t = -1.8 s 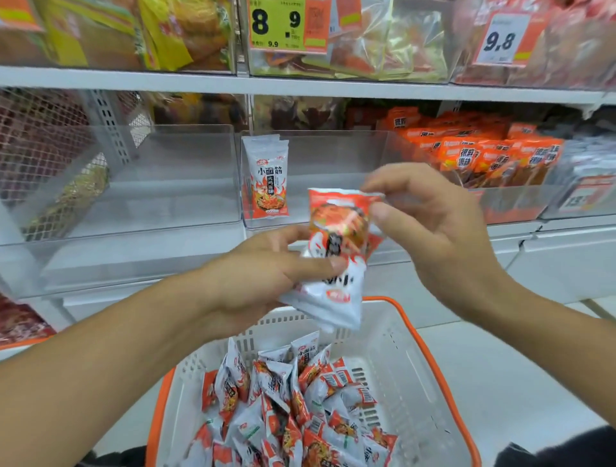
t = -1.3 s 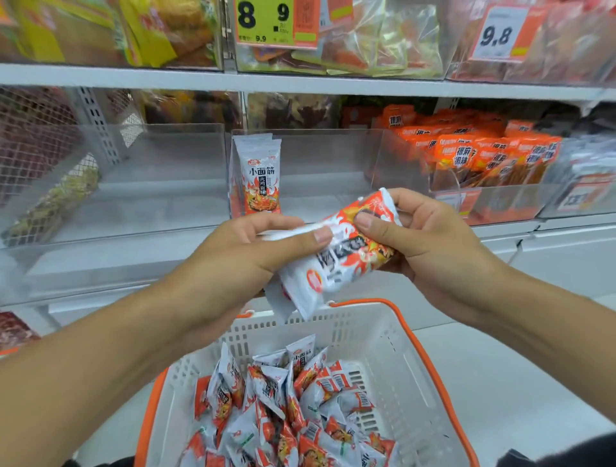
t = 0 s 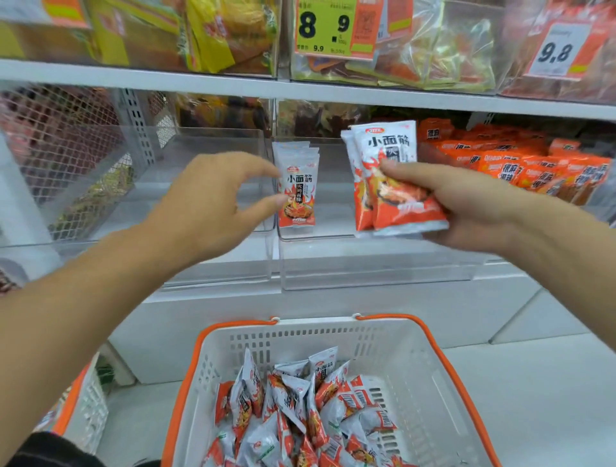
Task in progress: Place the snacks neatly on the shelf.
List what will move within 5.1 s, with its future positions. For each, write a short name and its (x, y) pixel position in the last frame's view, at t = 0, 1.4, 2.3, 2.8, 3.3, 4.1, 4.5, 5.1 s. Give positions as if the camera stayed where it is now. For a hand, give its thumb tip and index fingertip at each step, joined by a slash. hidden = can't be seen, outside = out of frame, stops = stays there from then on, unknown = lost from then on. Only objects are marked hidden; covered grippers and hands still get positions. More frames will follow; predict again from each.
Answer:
pair of white and orange snack packets: (393, 180) (297, 199) stops
white and orange snack packet: hidden hidden (291, 352) (383, 326) (369, 304) (351, 250) (363, 264) (333, 153)
white and orange snack packet: hidden hidden (370, 374) (397, 319) (387, 311) (379, 258) (397, 273) (364, 158)
left hand: (286, 195)/(280, 174) outside/(223, 464) (288, 330)/(284, 323) (350, 282)/(366, 277) (350, 242)/(359, 246) (396, 300)/(383, 274) (406, 305)/(397, 286) (311, 217)/(279, 169)
right hand: (379, 174)/(368, 185) outside/(301, 417) (368, 329)/(382, 334) (377, 264)/(344, 265) (358, 293)/(348, 270) (378, 245)/(361, 220) (389, 197)/(385, 210) (345, 166)/(345, 126)

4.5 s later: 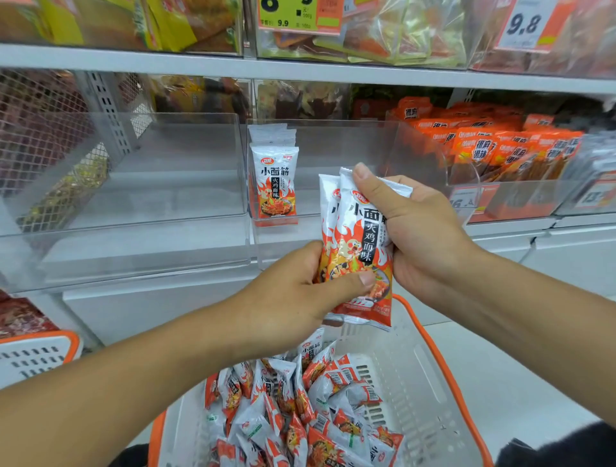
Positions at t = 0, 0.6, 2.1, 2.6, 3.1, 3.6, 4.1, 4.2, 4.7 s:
white and orange snack packet: (332, 241) (298, 130) hidden hidden hidden hidden hidden hidden hidden
white and orange snack packet: (366, 248) (328, 134) (278, 212) (278, 212) (278, 212) (278, 212) (278, 212) (278, 212) hidden
white and orange snack packet: hidden hidden hidden (248, 394) (282, 273) (327, 210) (305, 131) (303, 148) (283, 225)
white and orange snack packet: hidden hidden hidden (287, 394) (383, 242) (328, 239) (263, 114) (263, 126) hidden
left hand: (372, 278)/(367, 261) (279, 196)/(248, 150) (238, 457)/(224, 411) (246, 387)/(240, 390) (280, 226)/(291, 235) (304, 160)/(319, 176) (300, 117)/(294, 87) (296, 137)/(291, 105) (288, 189)/(279, 168)
right hand: (354, 172)/(353, 187) (309, 143)/(309, 102) (265, 439)/(268, 388) (298, 383)/(292, 374) (388, 187)/(393, 205) (348, 205)/(373, 223) (299, 117)/(295, 83) (302, 137)/(297, 103) (289, 179)/(293, 182)

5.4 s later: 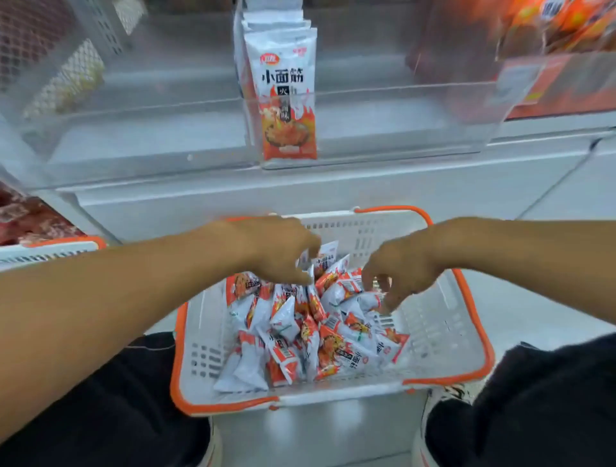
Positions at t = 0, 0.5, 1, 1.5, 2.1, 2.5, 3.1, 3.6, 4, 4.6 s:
white and orange snack packet: hidden (284, 314) (302, 289) (343, 171) (332, 103) (354, 115) (360, 127) (353, 83) outside (320, 37)
white and orange snack packet: hidden hidden (382, 318) (413, 180) (374, 142) (398, 94) (368, 100) (387, 74) outside (325, 35)
left hand: (313, 275)/(312, 250) (303, 325)/(282, 305) (301, 281)/(291, 267) (345, 141)/(336, 140) (336, 28)/(368, 96) (369, 118)/(376, 95) (404, 107)/(350, 104) (399, 134)/(394, 105) (416, 72)/(370, 10) (282, 75)/(274, 42)
right hand: (374, 307)/(372, 291) (349, 364)/(351, 340) (383, 309)/(362, 296) (410, 148)/(397, 120) (363, 108)/(353, 98) (386, 23)/(374, 22) (341, 39)/(344, 53) outside/(378, 28) outside (316, 41)/(328, 6)

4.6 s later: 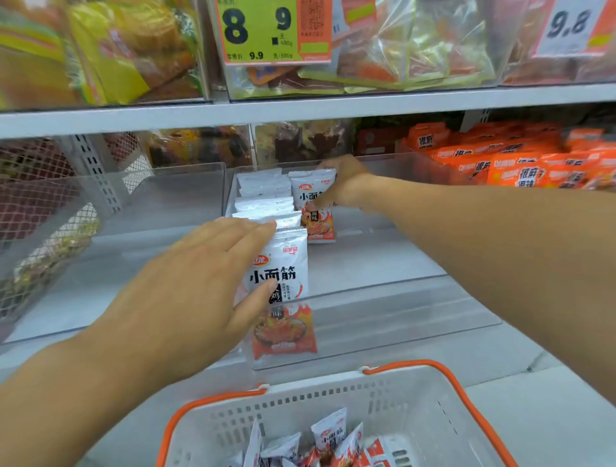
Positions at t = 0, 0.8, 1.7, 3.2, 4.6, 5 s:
white and orange snack packet: hidden hidden outside (347, 344) hidden hidden
white and orange snack packet: hidden hidden outside (401, 321) (322, 219) (322, 219)
left hand: (273, 282)/(265, 236) (351, 429)/(328, 423) outside (354, 241)/(329, 279) outside outside
right hand: (306, 210)/(315, 178) (406, 441)/(370, 396) outside (391, 389)/(355, 332) outside outside

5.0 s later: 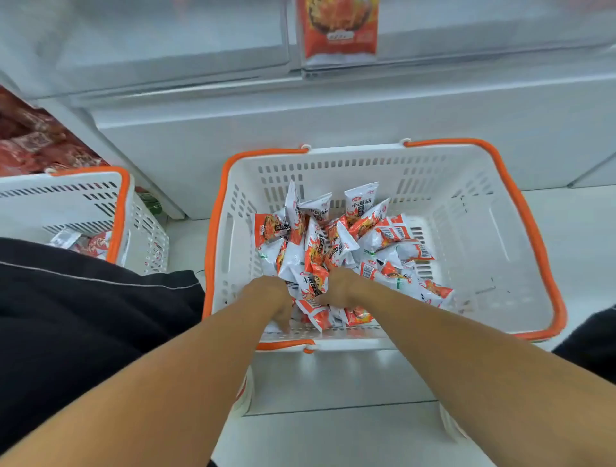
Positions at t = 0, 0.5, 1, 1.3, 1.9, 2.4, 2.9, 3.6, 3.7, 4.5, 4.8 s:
white and orange snack packet: hidden (321, 222) (378, 37) (398, 63) (458, 3) outside outside outside outside hidden hidden
white and orange snack packet: hidden (370, 208) (516, 90) (469, 144) (429, 150) (446, 127) (467, 86) outside outside outside outside
left hand: (295, 330)/(274, 300) (322, 197)/(325, 205) outside/(419, 13) outside (541, 104)/(467, 27) (526, 94)/(476, 69) (513, 89)/(487, 41) outside outside (303, 232)/(292, 201) (309, 270)/(267, 243)
right hand: (316, 296)/(335, 300) (366, 197)/(364, 191) outside (576, 44)/outside (503, 20)/outside (546, 20)/outside (555, 0)/outside outside outside (363, 194)/(355, 183) (333, 254)/(356, 236)

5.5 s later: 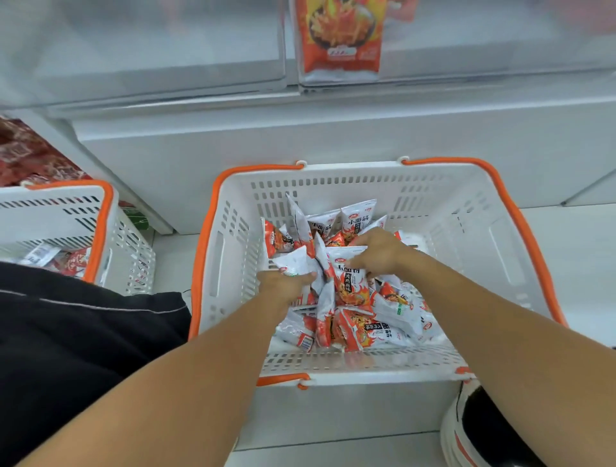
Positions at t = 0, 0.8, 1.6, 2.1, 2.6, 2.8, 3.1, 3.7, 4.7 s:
white and orange snack packet: (296, 270) (444, 119) (448, 30) hidden outside hidden hidden hidden hidden
white and orange snack packet: (350, 274) (421, 89) (422, 123) outside (399, 10) (396, 11) (403, 5) stops
left hand: (315, 273)/(287, 279) (522, 104)/(521, 27) (577, 75)/(533, 31) outside outside outside outside (311, 306)/(280, 301) (355, 135)/(389, 133)
right hand: (346, 265)/(352, 253) outside outside unknown

